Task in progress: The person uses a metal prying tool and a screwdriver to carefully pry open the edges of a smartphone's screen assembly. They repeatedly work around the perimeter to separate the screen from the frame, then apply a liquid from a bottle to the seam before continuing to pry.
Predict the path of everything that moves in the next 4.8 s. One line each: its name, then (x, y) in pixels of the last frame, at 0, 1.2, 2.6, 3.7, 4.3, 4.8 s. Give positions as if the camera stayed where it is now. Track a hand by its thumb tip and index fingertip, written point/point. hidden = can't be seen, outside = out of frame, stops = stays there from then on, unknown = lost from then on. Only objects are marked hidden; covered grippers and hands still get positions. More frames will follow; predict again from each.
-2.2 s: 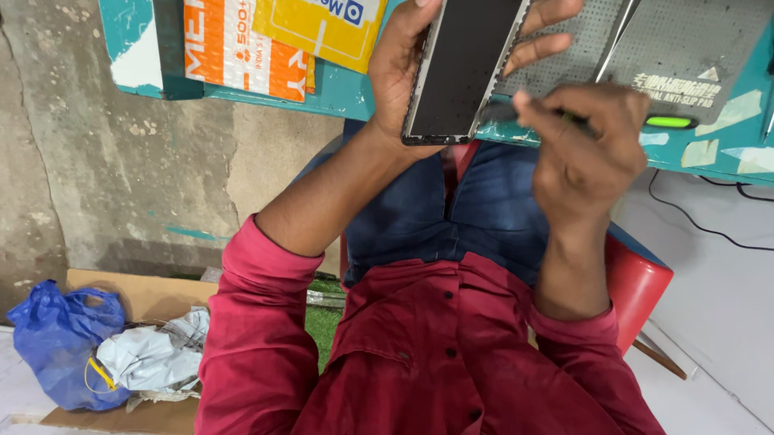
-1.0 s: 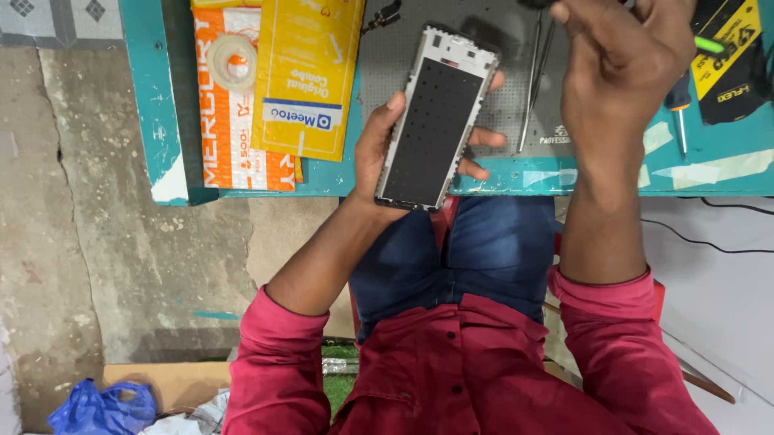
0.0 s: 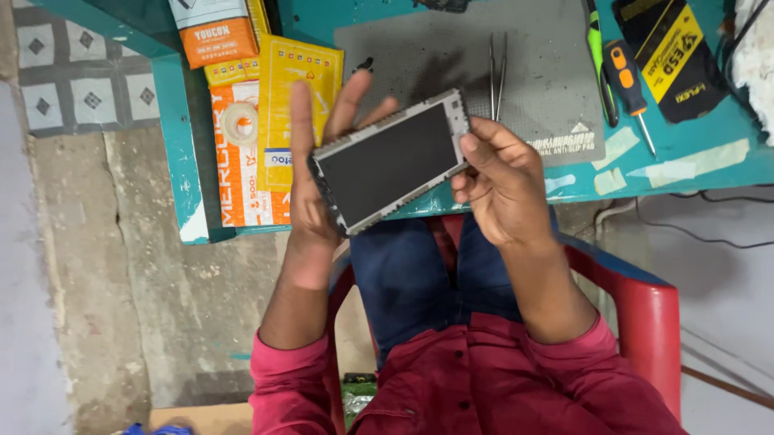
smartphone frame with black panel: (391, 162) (389, 146) (413, 126) (412, 129) (391, 130) (392, 130)
metal tweezers: (497, 85) (532, 141) (539, 163) (474, 220) (471, 197) (477, 210)
left hand: (329, 256)/(312, 90) (424, 188)/(365, 110) (446, 185)/(424, 98) (433, 189)/(400, 99) (411, 189)/(370, 108) (413, 188)/(374, 107)
right hand: (474, 137)/(457, 122) (546, 153)/(549, 141) (503, 146)/(510, 129) (452, 205)/(455, 183) (446, 183)/(449, 159) (451, 191)/(453, 166)

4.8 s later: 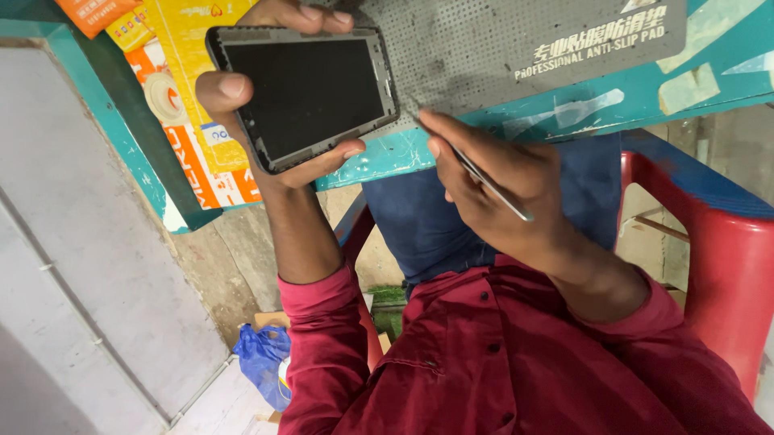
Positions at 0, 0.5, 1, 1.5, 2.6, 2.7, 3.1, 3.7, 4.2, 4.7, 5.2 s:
smartphone frame with black panel: (308, 94) (312, 92) (312, 93) (311, 95) (314, 95) (314, 96) (315, 93) (309, 95) (312, 97) (312, 103) (327, 118)
metal tweezers: (469, 164) (448, 83) (462, 134) (449, 78) (495, 100) (492, 123) (456, 95) (467, 90) (471, 105) (492, 146) (498, 128)
left hand: (375, 153)/(249, 84) (377, 149)/(251, 79) (379, 151)/(252, 82) (380, 148)/(255, 84) (380, 150)/(257, 83) (379, 150)/(258, 84) (380, 148)/(257, 79) (378, 151)/(255, 79) (377, 155)/(256, 86) (378, 160)/(256, 95) (384, 173)/(298, 127)
right hand: (430, 145)/(424, 112) (410, 71)/(404, 44) (422, 113)/(416, 82) (416, 67)/(412, 40) (449, 102)/(435, 81) (448, 117)/(436, 93) (425, 91)/(417, 66) (425, 83)/(418, 56) (429, 97)/(423, 67) (450, 138)/(441, 110) (454, 126)/(441, 101)

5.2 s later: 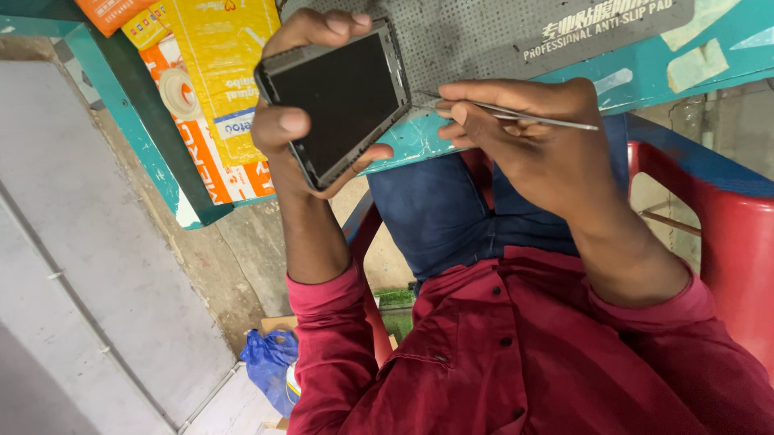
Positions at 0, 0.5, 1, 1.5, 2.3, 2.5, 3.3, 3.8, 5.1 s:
smartphone frame with black panel: (337, 103) (357, 117) (374, 126) (320, 87) (315, 91) (313, 79) (325, 83) (315, 65) (317, 77)
metal tweezers: (504, 112) (494, 116) (505, 105) (463, 119) (476, 52) (480, 67) (483, 149) (444, 56) (476, 104)
left hand: (393, 158)/(310, 110) (409, 169)/(345, 149) (371, 189)/(381, 92) (386, 144)/(274, 83) (372, 131)/(251, 77) (368, 124)/(247, 65) (390, 128)/(276, 66) (385, 116)/(267, 53) (389, 120)/(268, 69)
right hand: (461, 112)/(448, 88) (449, 113)/(438, 88) (463, 108)/(449, 84) (423, 100)/(419, 72) (429, 57)/(418, 33) (432, 67)/(419, 30) (443, 136)/(434, 99) (406, 52)/(399, 16) (431, 90)/(422, 57)

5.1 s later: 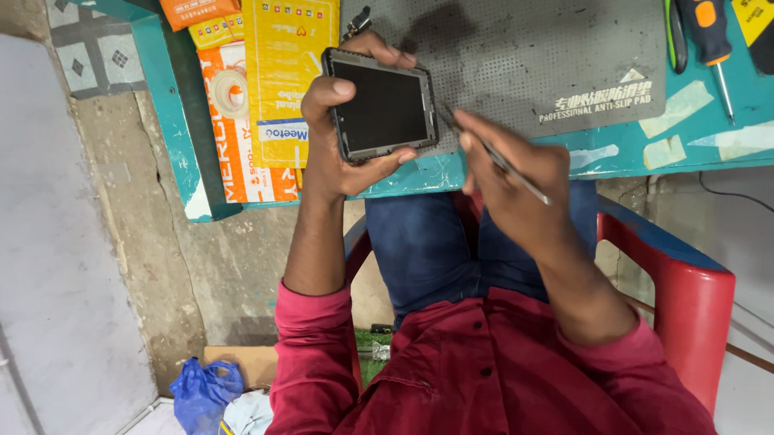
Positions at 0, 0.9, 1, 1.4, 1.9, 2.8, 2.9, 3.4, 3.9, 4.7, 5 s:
smartphone frame with black panel: (381, 106) (348, 96) (295, 108) (344, 108) (355, 129) (356, 133) (355, 133) (357, 137) (358, 136) (355, 145) (366, 144)
green and black toothbrush: (672, 24) (672, 24) (672, 24) (678, 14) (663, 35) (634, 74) (630, 80) (456, 183) (378, 207) (452, 190) (402, 206)
metal tweezers: (496, 156) (563, 147) (562, 100) (544, 46) stops
left hand: (424, 155)/(353, 90) (370, 154)/(269, 50) (254, 132)/(259, 37) (284, 82)/(363, 81) (313, 106)/(385, 117) (310, 118)/(380, 129) (313, 118)/(378, 132) (314, 114)/(377, 131) (316, 113)/(376, 122) (317, 127)/(379, 128) (334, 128)/(397, 112)
right hand: (463, 137)/(459, 109) (515, 128)/(513, 100) (548, 83)/(540, 41) (670, 40)/(654, 6) (684, 44)/(677, 13) unknown

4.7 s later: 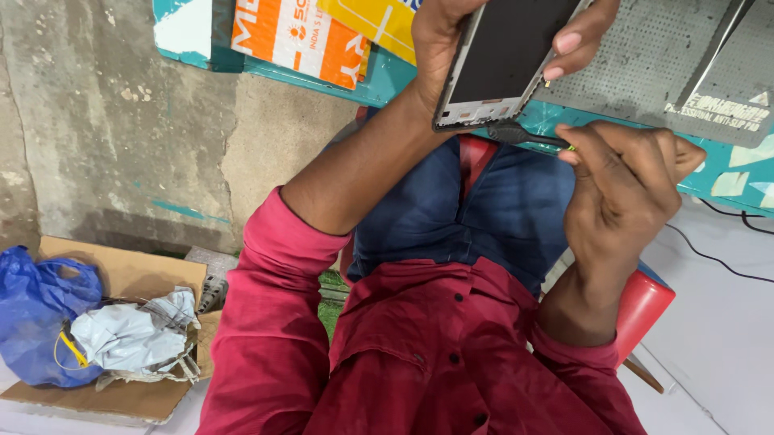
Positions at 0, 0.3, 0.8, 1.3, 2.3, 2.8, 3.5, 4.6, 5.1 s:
smartphone frame with black panel: (510, 42) (523, 48) (513, 50) outside (533, 17) (534, 10) (527, 6) outside (594, 32)
green and black toothbrush: (589, 150) (551, 150) (600, 151) (554, 154) (530, 164) (648, 164) (619, 165) outside outside
left hand: outside/(555, 34) (500, 3)/(594, 23) outside/(581, 22) outside outside outside outside outside (590, 91)/outside
right hand: (564, 147)/(560, 140) (528, 141)/(522, 132) (577, 149)/(572, 142) (526, 154)/(519, 137) (497, 159)/(489, 140) (606, 151)/(606, 132) (572, 150)/(567, 134) outside unknown

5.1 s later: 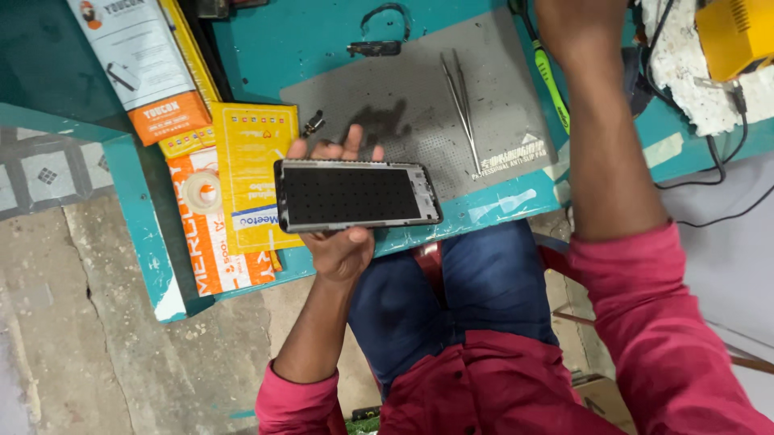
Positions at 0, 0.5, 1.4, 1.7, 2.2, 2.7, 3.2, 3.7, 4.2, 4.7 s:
smartphone frame with black panel: (357, 196) (351, 219) (350, 215) (349, 216) (348, 216) (345, 214) (341, 211) (340, 210) (338, 208) (335, 206)
dark bottle with needle tip: hidden (488, 7) (431, 64) (429, 66) (427, 67) (427, 67) (429, 69) stops
left hand: (364, 229)/(297, 140) (386, 262)/(289, 200) (391, 260)/(290, 198) (390, 260)/(289, 198) (389, 262)/(287, 197) (385, 259)/(280, 197) (381, 254)/(272, 196) (381, 251)/(272, 198) (382, 249)/(270, 196) (381, 245)/(265, 198)

